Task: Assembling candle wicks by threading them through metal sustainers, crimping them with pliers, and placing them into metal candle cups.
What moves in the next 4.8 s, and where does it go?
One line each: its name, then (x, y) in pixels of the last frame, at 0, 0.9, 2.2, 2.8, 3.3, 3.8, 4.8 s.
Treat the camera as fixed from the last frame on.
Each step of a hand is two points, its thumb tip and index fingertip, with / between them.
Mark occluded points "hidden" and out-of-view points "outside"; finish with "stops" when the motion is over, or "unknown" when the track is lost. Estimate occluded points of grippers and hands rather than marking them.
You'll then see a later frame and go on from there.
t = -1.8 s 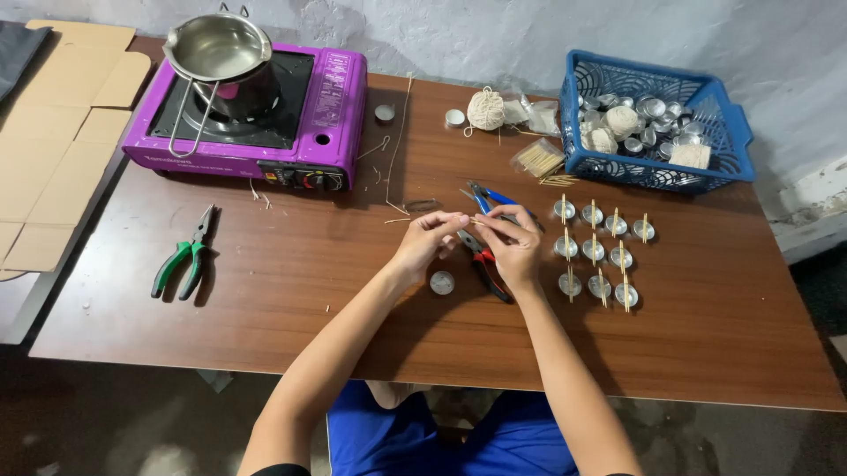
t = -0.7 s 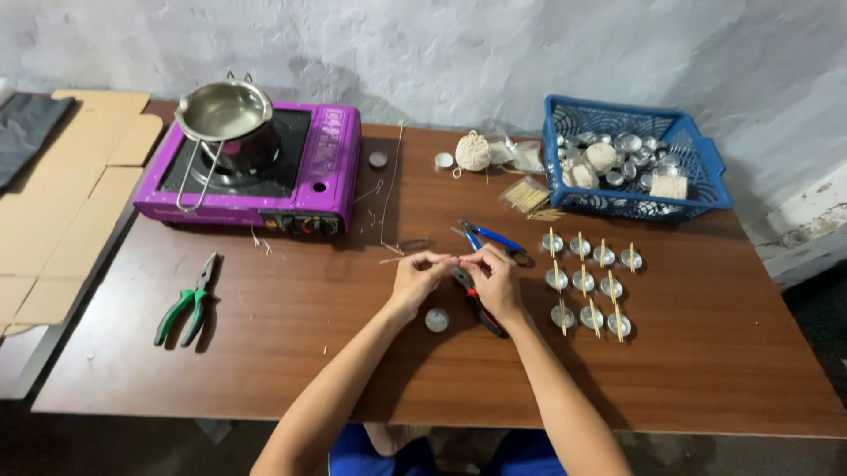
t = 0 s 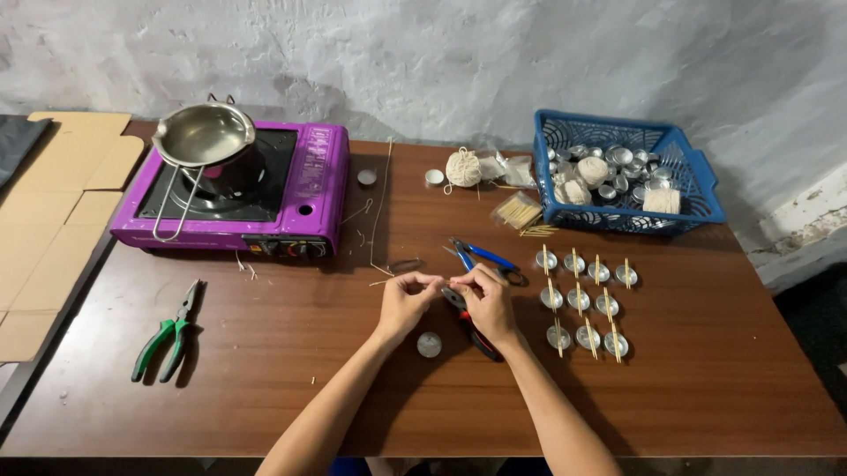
toothpick pair with wick: (446, 280) (443, 280) (441, 284) (443, 284) (442, 287) (430, 326) (428, 344)
left hand: (443, 282)/(441, 279) (439, 279)/(437, 274) (437, 282)/(436, 280) (436, 284)/(441, 278) (432, 288)/(437, 283) (423, 335)/(421, 337) (424, 361)/(421, 362)
right hand: (447, 283)/(453, 286) (448, 285)/(447, 283) (445, 286)/(447, 289) (449, 286)/(453, 288) (446, 290)/(449, 292) (442, 315)/(437, 318) (436, 330)/(429, 334)

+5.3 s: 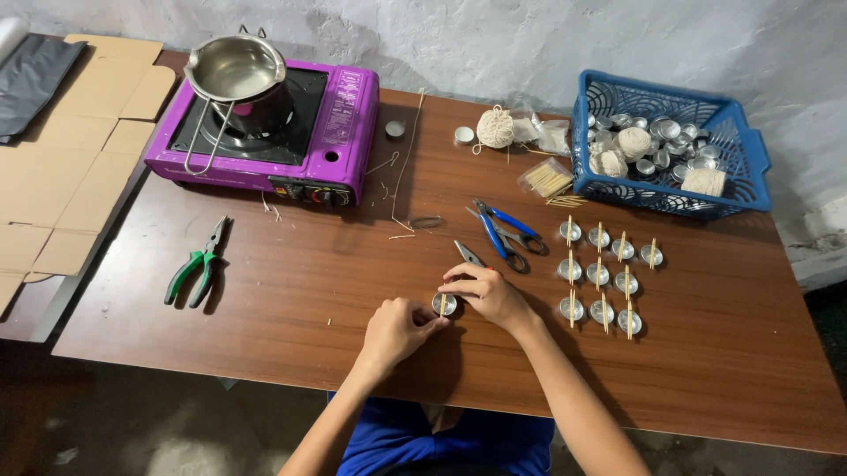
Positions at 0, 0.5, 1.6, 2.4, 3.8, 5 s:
metal tealight cup: (445, 304) (445, 304) (449, 308) (450, 307) (632, 287) (654, 290)
toothpick pair with wick: (443, 304) (445, 307) (449, 306) (450, 308) (631, 288) (654, 290)
left hand: (442, 323)/(435, 323) (444, 330)/(437, 323) (437, 323)/(432, 302) (440, 325)/(436, 301) (453, 296)/(445, 288) (456, 280)/(449, 277)
right hand: (450, 287)/(440, 291) (450, 288)/(439, 291) (450, 330)/(442, 283) (463, 328)/(462, 300) (634, 306)/(640, 279) (656, 308)/(660, 286)

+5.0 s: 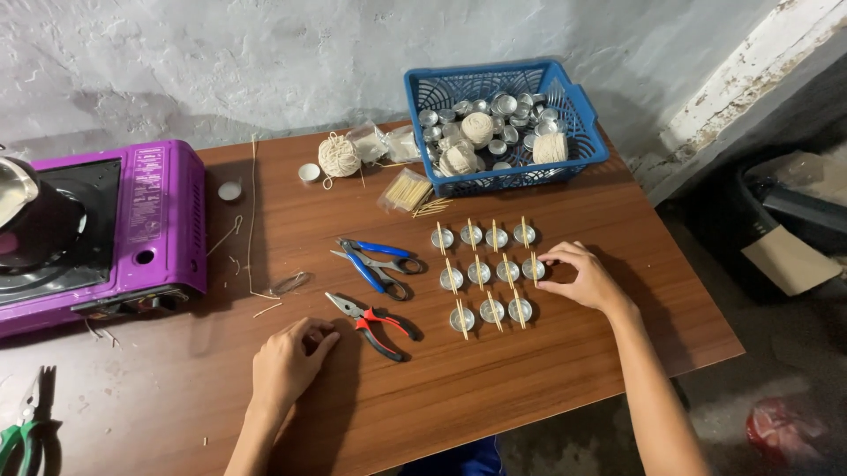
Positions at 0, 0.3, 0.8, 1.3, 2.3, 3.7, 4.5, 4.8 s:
metal tealight cup: hidden hidden hidden hidden (509, 123) (348, 364) stops
red and black pliers: (365, 316) (365, 316) (365, 316) (369, 312) (355, 304) (313, 331) (236, 380) (176, 417)
metal paper clip: (288, 283) (288, 283) (288, 283) (288, 283) (288, 283) hidden (304, 294) (311, 292)
left hand: (333, 336)/(327, 334) (334, 336)/(328, 331) (366, 360)/(366, 334) (379, 337)/(378, 326) (368, 324)/(371, 326) (299, 296)/(289, 295) (305, 298)/(295, 292) (310, 298)/(303, 285)
right hand: (539, 287)/(537, 263) (539, 284)/(537, 262) (552, 279)/(540, 257) (546, 179)/(541, 166) (509, 117)/(507, 121) (369, 324)/(366, 293) (309, 307)/(300, 288) (315, 291)/(316, 275)

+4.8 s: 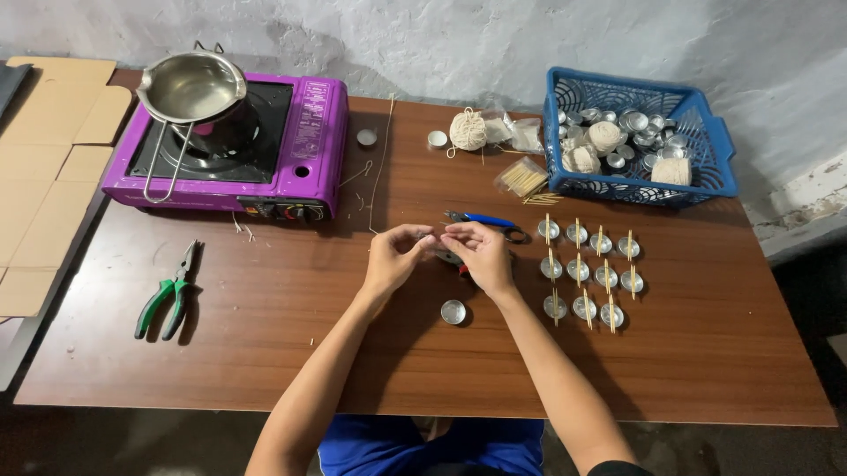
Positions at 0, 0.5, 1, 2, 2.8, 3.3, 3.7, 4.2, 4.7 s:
blue-handled cutters: (471, 219) (471, 220) (475, 220) (442, 244) (440, 245) (441, 242) (443, 243) (456, 236) (451, 259)
metal paper clip: (437, 238) (427, 233) (423, 226) (421, 221) (420, 222) (421, 223) (421, 223) (411, 213) (402, 205)
left hand: (440, 242)/(435, 229) (425, 228)/(422, 221) (420, 226)/(418, 217) (416, 224)/(410, 222) (419, 225)/(412, 224) (419, 225)/(419, 223) (418, 223)/(420, 220) (404, 219)/(388, 196) (429, 232)/(432, 233)
right hand: (442, 238)/(446, 224) (475, 231)/(470, 208) (473, 237)/(485, 229) (441, 249)/(447, 265) (433, 248)/(440, 247) (435, 246)/(444, 239) (437, 245)/(442, 245) (448, 246)/(465, 229) (446, 267)/(460, 247)

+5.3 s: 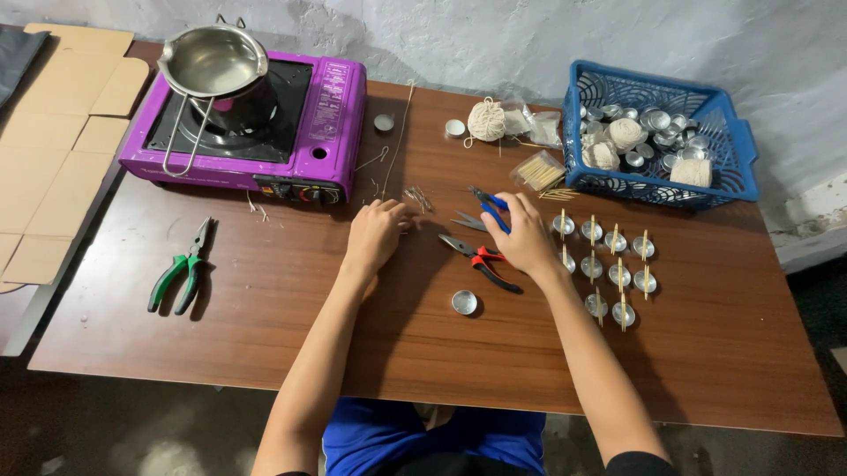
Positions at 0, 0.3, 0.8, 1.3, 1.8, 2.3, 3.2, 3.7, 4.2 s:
left hand: (410, 224)/(412, 216) (421, 227)/(425, 219) (418, 223)/(418, 203) (409, 217)/(408, 199) (430, 237)/(431, 233) (435, 235)/(428, 230) (429, 229)/(425, 226) (429, 231)/(427, 227) (429, 223)/(424, 225)
right hand: (484, 217)/(494, 199) (481, 207)/(492, 188) (453, 212)/(457, 205) (445, 218)/(452, 220) (446, 239)/(452, 237) (458, 238)/(461, 234) (528, 180)/(531, 181) (526, 177)/(529, 177) (512, 169)/(508, 172)

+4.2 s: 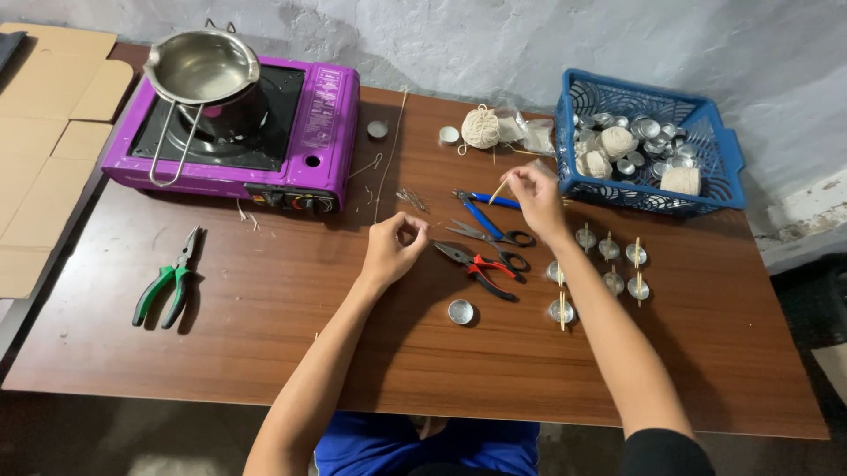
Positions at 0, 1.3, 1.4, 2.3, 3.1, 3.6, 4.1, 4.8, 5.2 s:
wooden toothpicks: (499, 190) (436, 256) (435, 256) (449, 242) stops
left hand: (426, 231)/(421, 233) (418, 227)/(415, 227) (421, 229)/(419, 229) (448, 243)/(449, 235) (452, 243)/(452, 234) (451, 241)/(450, 228) (455, 242)/(455, 236) stops
right hand: (509, 177)/(504, 180) (435, 261)/(434, 241) (436, 260)/(438, 240) (455, 244)/(454, 234) (456, 243)/(465, 230) (454, 243)/(453, 236) (458, 243)/(456, 234) (459, 249)/(453, 240) (460, 251)/(452, 238)

